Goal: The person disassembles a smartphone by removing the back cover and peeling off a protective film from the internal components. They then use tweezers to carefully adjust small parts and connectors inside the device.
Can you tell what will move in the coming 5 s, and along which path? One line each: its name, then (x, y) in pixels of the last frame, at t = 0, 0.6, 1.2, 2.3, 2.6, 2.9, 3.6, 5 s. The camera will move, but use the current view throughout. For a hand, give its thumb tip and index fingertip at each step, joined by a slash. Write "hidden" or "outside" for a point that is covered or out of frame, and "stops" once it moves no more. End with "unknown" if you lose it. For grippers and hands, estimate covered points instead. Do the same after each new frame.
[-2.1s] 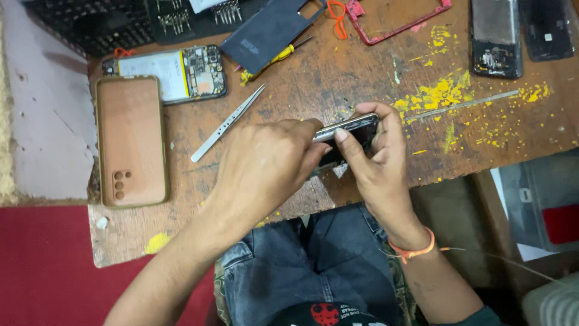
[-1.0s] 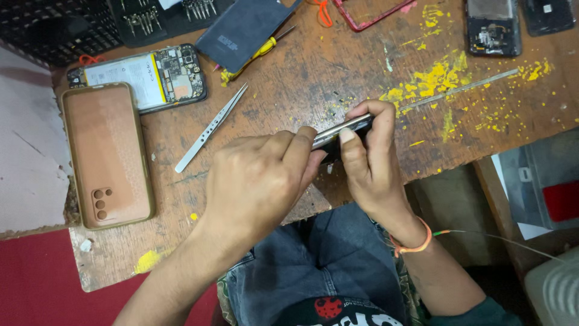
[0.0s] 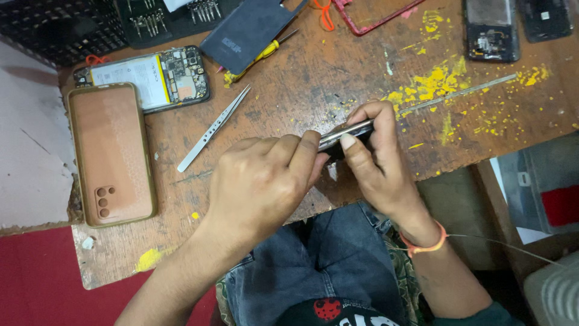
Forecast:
right hand: (345, 137)/(355, 122) (342, 144)/(354, 124) (352, 139)/(353, 127) (361, 137)/(356, 128) (360, 139)/(355, 127) (355, 141)/(355, 130) (346, 145)/(352, 130) (348, 135)/(344, 123)

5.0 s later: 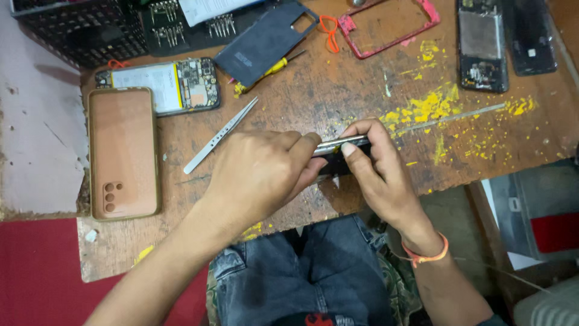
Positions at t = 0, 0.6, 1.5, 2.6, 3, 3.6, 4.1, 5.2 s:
smartphone with silver edge and black inner shield: (329, 157) (319, 151) (314, 155) (311, 167) (312, 166) (315, 166) (311, 166) (304, 170)
left hand: (322, 169)/(306, 153) (315, 151)/(302, 134) (309, 154)/(291, 142) (307, 161)/(294, 146) stops
right hand: (347, 148)/(344, 137) (337, 151)/(339, 145) (341, 141)/(334, 132) (341, 151)/(345, 138) (369, 142)/(376, 136) (346, 152)/(341, 135) (347, 154)/(337, 133) (360, 154)/(352, 139)

